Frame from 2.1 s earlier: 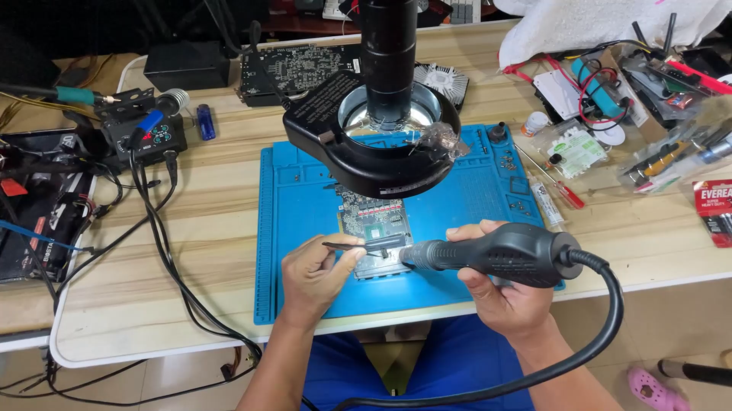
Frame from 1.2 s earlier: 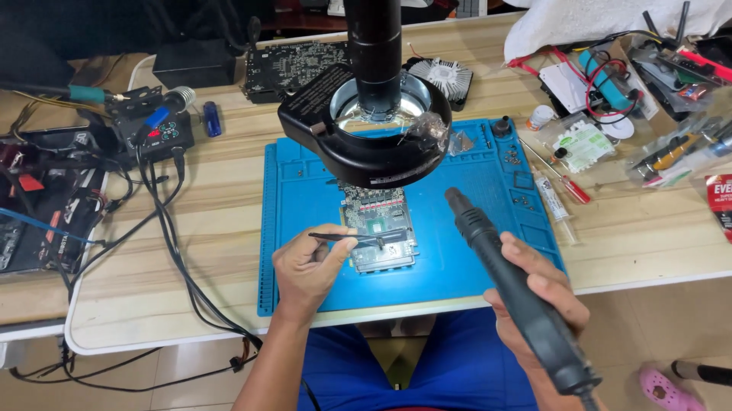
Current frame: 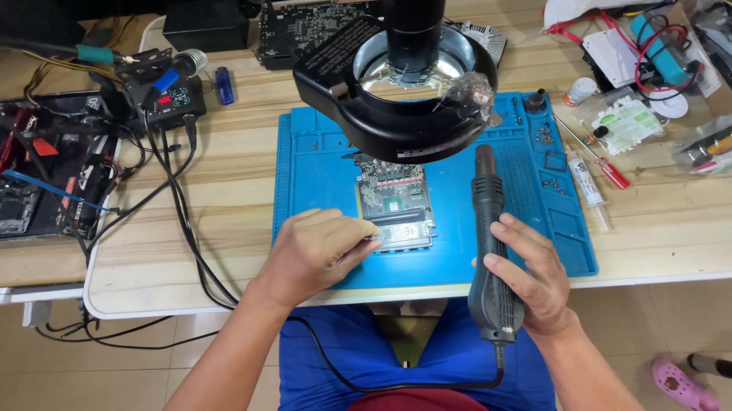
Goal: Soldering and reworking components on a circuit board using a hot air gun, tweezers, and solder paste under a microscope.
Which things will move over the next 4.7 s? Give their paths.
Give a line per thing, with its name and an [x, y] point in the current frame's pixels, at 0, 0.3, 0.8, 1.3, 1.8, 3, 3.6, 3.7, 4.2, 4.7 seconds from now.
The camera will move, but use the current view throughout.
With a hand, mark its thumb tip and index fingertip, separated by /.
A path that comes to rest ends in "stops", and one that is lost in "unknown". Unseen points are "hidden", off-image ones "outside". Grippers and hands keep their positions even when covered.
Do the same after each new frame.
black hot air gun: [492, 245] [495, 245] [486, 254] [329, 313] [278, 303] [283, 273] [280, 268] [282, 266] [294, 263] [297, 263]
black tweezers: [368, 236] [372, 221] [326, 238] [334, 236] [329, 248] [350, 253] [413, 264] [418, 267] [403, 237] [396, 234]
left hand: [374, 237]/[373, 234] [375, 224]/[376, 220] [331, 247]/[331, 236] [298, 334]/[341, 308] [271, 305]/[305, 296] [273, 273]/[305, 262] [271, 270]/[303, 259] [272, 269]/[305, 257] [287, 265]/[315, 254] [291, 266]/[317, 256]
right hand: [483, 269]/[480, 258] [488, 271]/[484, 259] [477, 278]/[485, 277] [338, 363]/[325, 365] [308, 284]/[314, 273] [346, 290]/[342, 287] [430, 272]/[429, 267] [425, 273]/[424, 266] [408, 242]/[406, 236] [399, 236]/[396, 231]

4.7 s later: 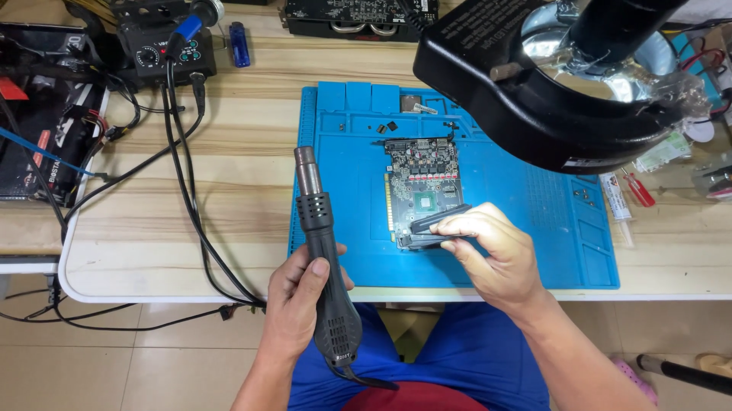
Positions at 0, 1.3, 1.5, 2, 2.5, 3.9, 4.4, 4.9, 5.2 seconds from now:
black hot air gun: [325, 258] [315, 257] [297, 258] [300, 264] [354, 302] [342, 282] [340, 278] stops
black tweezers: [440, 237] [408, 230] [390, 236] [441, 220] [498, 244] [496, 238] [503, 233] stops
left hand: [322, 263]/[344, 251] [310, 264]/[336, 253] [292, 262]/[319, 251] [292, 269]/[325, 255] [360, 298]/[374, 304] [346, 276]/[359, 282] [343, 269]/[358, 277] stops
right hand: [443, 240]/[440, 234] [417, 237]/[433, 236] [398, 243]/[414, 239] [443, 227]/[438, 218] [499, 251]/[504, 237] [490, 243]/[490, 235] [498, 238]/[497, 227] [496, 233]/[491, 223] [495, 234]/[491, 225]

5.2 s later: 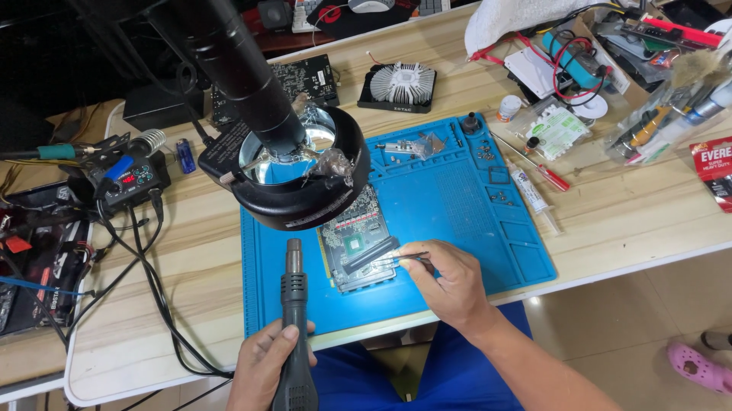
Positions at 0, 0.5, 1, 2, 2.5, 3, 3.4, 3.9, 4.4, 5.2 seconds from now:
black tweezers: [404, 257] [402, 262] [402, 259] [399, 265] [397, 271] [398, 272] [398, 270] [400, 263] stops
right hand: [405, 260]/[401, 253] [402, 265]/[400, 258] [402, 264]/[398, 254] [399, 267]/[396, 259] [395, 276]/[395, 267] [394, 277]/[394, 267] [396, 274]/[396, 264] [399, 268]/[398, 259] stops

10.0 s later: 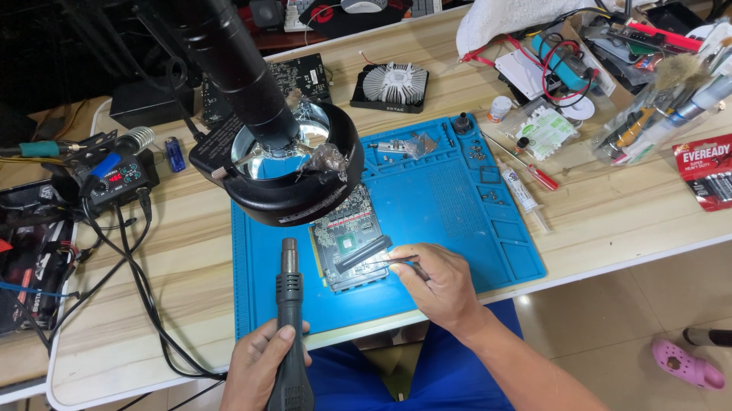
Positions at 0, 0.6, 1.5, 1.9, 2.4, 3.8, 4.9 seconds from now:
black tweezers: [395, 260] [394, 261] [393, 258] [394, 258] [396, 258] [407, 254] [409, 251]
right hand: [394, 265]/[392, 253] [394, 265]/[393, 255] [394, 264]/[392, 253] [394, 263]/[391, 253] [397, 265]/[393, 253] [412, 260]/[408, 249] [411, 257]/[407, 249]

